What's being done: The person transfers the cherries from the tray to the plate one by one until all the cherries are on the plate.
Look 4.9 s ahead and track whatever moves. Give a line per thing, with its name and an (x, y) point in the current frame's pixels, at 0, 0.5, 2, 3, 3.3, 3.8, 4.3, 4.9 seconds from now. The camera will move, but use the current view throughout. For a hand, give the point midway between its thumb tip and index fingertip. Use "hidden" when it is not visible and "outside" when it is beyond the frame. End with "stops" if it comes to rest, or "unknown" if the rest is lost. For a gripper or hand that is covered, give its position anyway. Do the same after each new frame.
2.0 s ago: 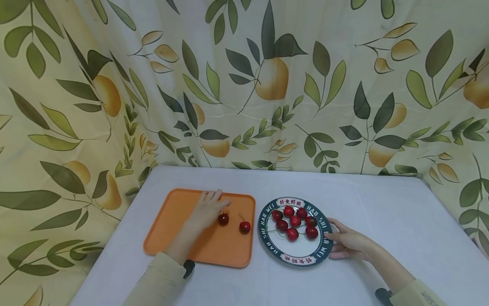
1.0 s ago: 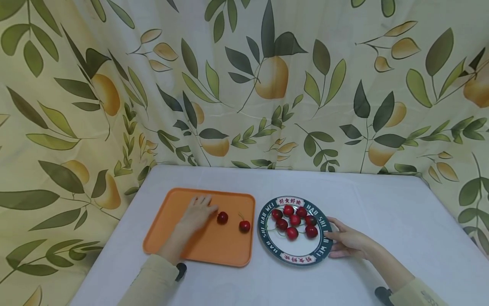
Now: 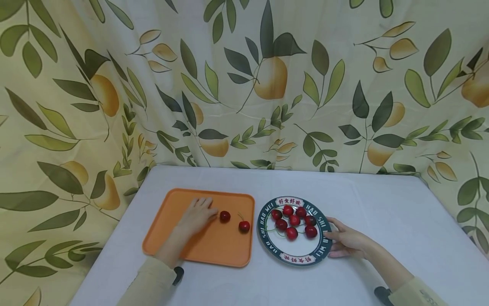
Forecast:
dark red cherry: (225, 217) (242, 207) (305, 233) (309, 245) stops
left hand: (225, 216) (241, 208) (301, 233) (305, 247) (304, 246) (305, 238) (286, 224) (256, 213)

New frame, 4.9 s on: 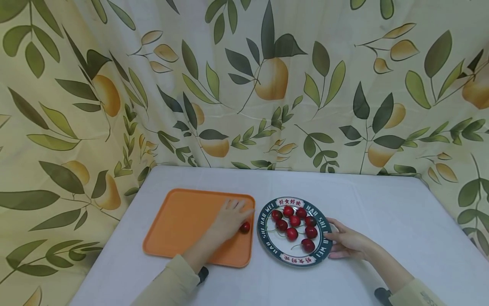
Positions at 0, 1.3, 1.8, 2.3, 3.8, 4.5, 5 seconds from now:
red cherry: (244, 228) (245, 227) (246, 227) (260, 222) (286, 239) stops
left hand: (256, 213) (242, 222) (244, 218) (256, 216) (282, 233) stops

